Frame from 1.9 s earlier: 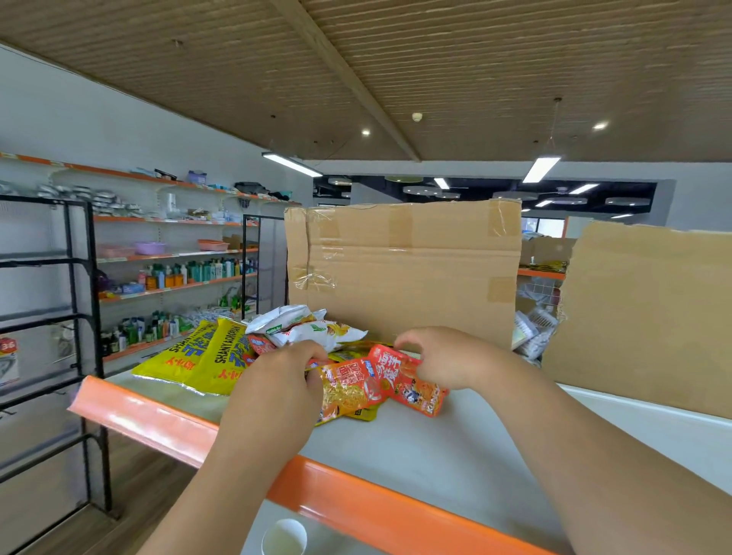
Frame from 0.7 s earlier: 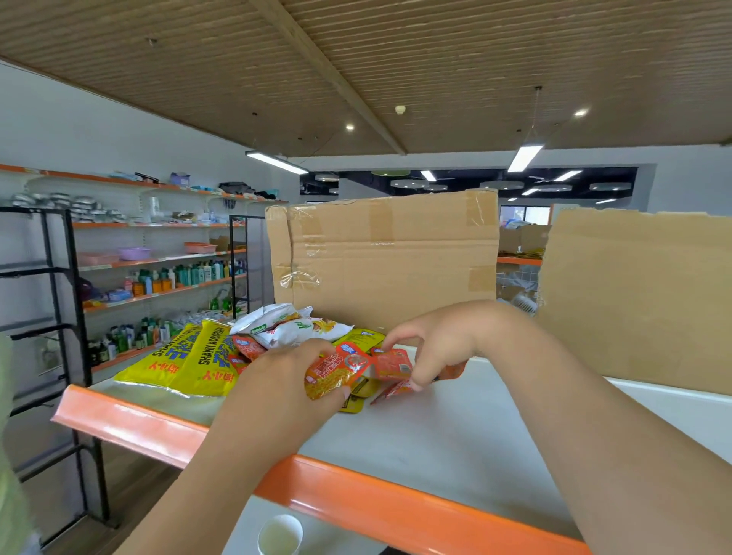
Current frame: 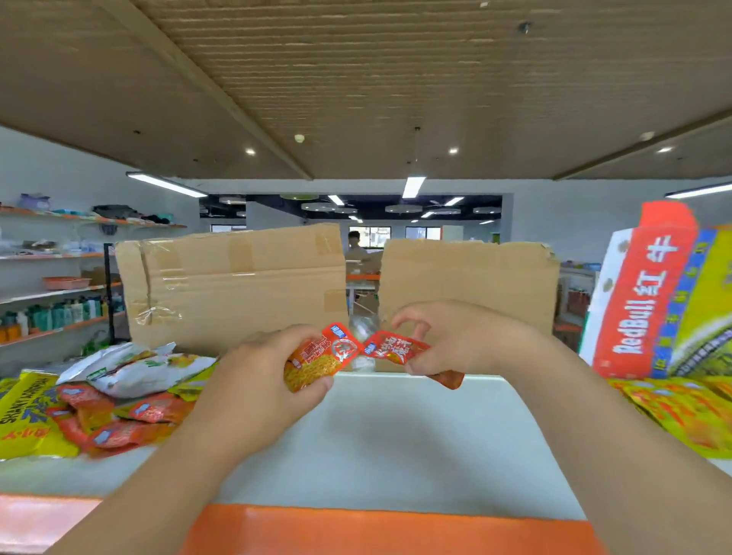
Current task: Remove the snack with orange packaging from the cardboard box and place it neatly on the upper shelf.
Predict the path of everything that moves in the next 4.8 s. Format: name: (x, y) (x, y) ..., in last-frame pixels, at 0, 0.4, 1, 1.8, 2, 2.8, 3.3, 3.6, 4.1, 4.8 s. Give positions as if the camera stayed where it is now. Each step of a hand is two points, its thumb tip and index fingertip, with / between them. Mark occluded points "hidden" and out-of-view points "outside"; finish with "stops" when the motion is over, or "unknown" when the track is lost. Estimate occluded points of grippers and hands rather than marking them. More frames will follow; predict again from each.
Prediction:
orange Konchew snack packet: (320, 357) (586, 359) outside outside outside outside outside outside outside outside
red-orange cartoon snack packet: (409, 355) (723, 357) outside outside outside outside outside outside outside outside
left hand: (332, 381)/(322, 336) (598, 390)/(576, 337) outside outside outside outside outside outside outside outside
right hand: (408, 367)/(389, 333) (702, 383)/(682, 327) outside outside outside outside outside outside outside outside

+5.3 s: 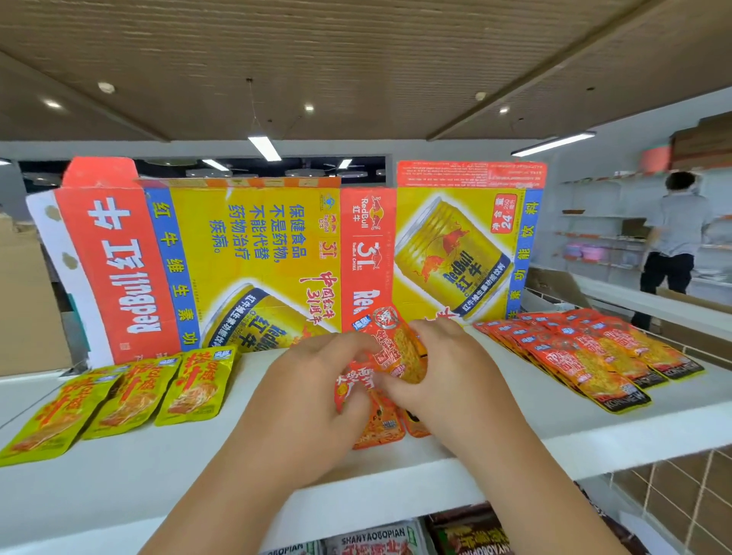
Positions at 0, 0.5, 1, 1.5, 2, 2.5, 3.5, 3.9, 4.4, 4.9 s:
orange Konchew snack packet: (395, 347) (587, 323) (620, 335) (630, 340) (636, 343) (638, 342) hidden hidden hidden hidden
left hand: (359, 387)/(380, 350) (537, 372)/(548, 334) (590, 383)/(602, 361) (589, 400)/(616, 377) (589, 400)/(615, 373) (588, 392)/(584, 363) outside unknown
right hand: (369, 375)/(395, 341) (565, 349)/(584, 328) (605, 346)/(613, 334) (606, 351)/(616, 348) (623, 345)/(627, 335) (623, 346)/(625, 336) outside outside outside outside

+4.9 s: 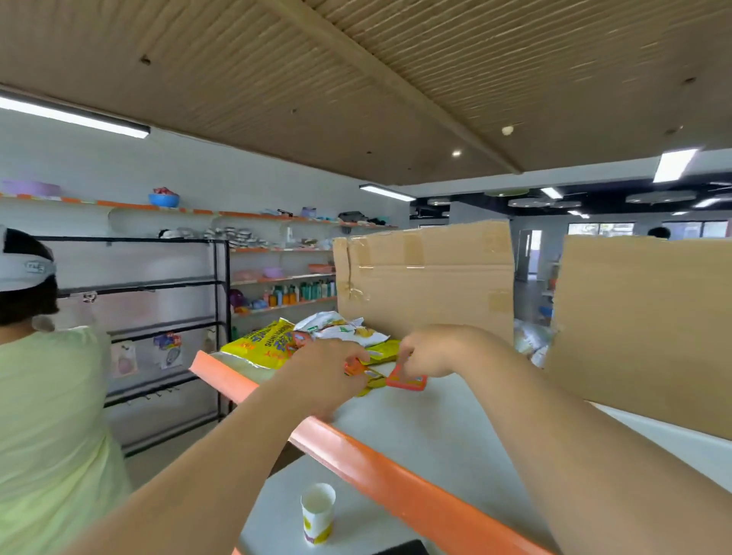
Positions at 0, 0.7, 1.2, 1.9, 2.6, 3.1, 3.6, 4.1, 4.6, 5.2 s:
orange Konchew snack packet: hidden (370, 392) (355, 353) (367, 367) (376, 384) (398, 383) (418, 354) outside hidden hidden
red-orange cartoon snack packet: (407, 379) (433, 402) (446, 386) (447, 407) (451, 406) (462, 408) (505, 365) hidden hidden hidden
left hand: (362, 377)/(369, 365) (369, 395)/(368, 388) (348, 349)/(342, 346) (354, 357)/(363, 332) (383, 398)/(377, 375) (398, 394)/(406, 370) (418, 376)/(423, 351) outside unknown
right hand: (403, 373)/(408, 372) (404, 400)/(437, 397) (437, 366)/(430, 368) (423, 411)/(430, 380) (430, 412)/(435, 385) (438, 407)/(446, 384) (492, 368)/(500, 347) unknown

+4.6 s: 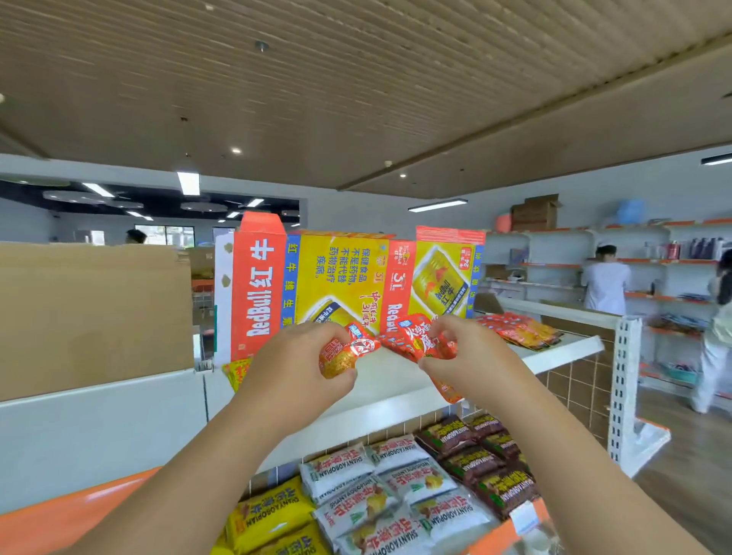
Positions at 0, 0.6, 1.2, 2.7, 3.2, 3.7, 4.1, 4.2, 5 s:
orange Konchew snack packet: (347, 349) (407, 322) (413, 330) (407, 334) (427, 309) (449, 308) (487, 310) (501, 309) (544, 311)
red-orange cartoon snack packet: (428, 349) (465, 322) (440, 347) (433, 359) (442, 362) stops
left hand: (356, 368)/(351, 339) (412, 333)/(408, 316) (423, 338)/(414, 329) (418, 340)/(409, 327) (421, 326)/(420, 310) (432, 334)/(440, 314) (446, 344)/(445, 327) (449, 350)/(445, 333) (528, 322)/(518, 313)
right hand: (420, 357)/(426, 335) (456, 327)/(462, 312) (444, 355)/(459, 344) (433, 335)/(435, 338) (426, 320)/(427, 318) (436, 323)/(452, 288) (474, 323)/(484, 304) (488, 321)/(496, 306) (537, 320)/(543, 316)

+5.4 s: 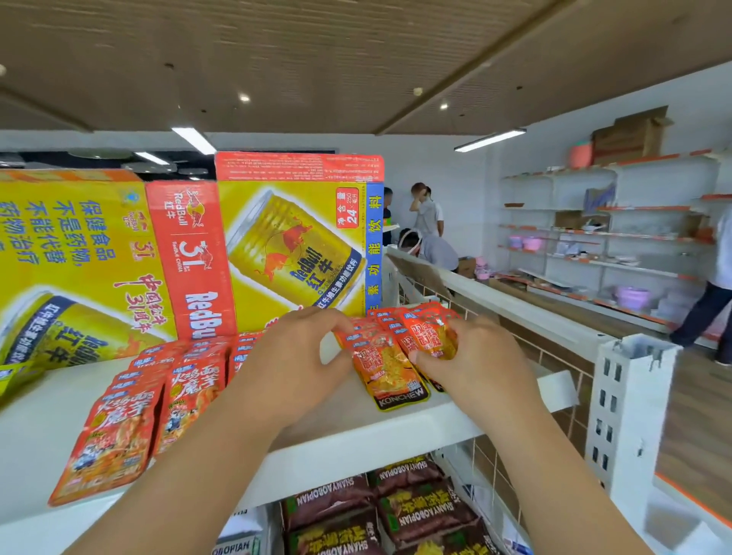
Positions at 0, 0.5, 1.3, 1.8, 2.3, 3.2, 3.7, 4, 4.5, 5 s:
orange Konchew snack packet: (435, 334) (469, 325) (455, 328) (458, 331) (460, 332) hidden hidden hidden hidden hidden
left hand: (347, 353)/(356, 334) (353, 357)/(358, 333) (356, 363)/(364, 338) (354, 364)/(365, 335) (365, 362)/(372, 333) outside unknown
right hand: (410, 351)/(437, 333) (447, 332)/(472, 329) (439, 329)/(467, 329) (445, 331)/(468, 324) (451, 327)/(455, 306) (57, 347)/(63, 302) unknown

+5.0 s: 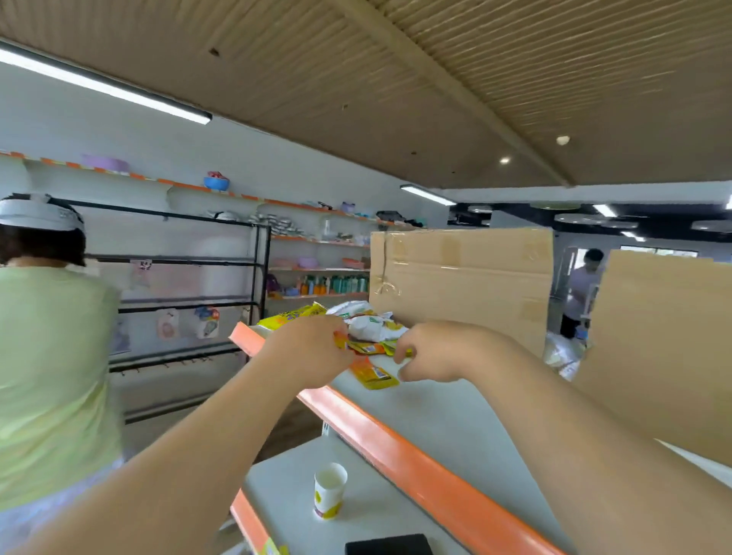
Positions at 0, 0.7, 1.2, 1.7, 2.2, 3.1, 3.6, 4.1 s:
orange Konchew snack packet: hidden (325, 319) (358, 362) (349, 367) (363, 363) (381, 332) (678, 387) hidden
orange Konchew snack packet: hidden (357, 359) (416, 392) (419, 393) (419, 392) (430, 340) outside hidden
left hand: (354, 350)/(354, 340) (335, 337)/(340, 341) (335, 338)/(348, 334) (346, 367)/(358, 328) (361, 380)/(370, 354) (377, 350)/(383, 324) (689, 434)/(691, 371) unknown
right hand: (401, 371)/(403, 368) (366, 369)/(360, 357) (410, 372)/(413, 375) (391, 387)/(407, 376) (388, 383)/(401, 359) (412, 338)/(425, 321) outside unknown

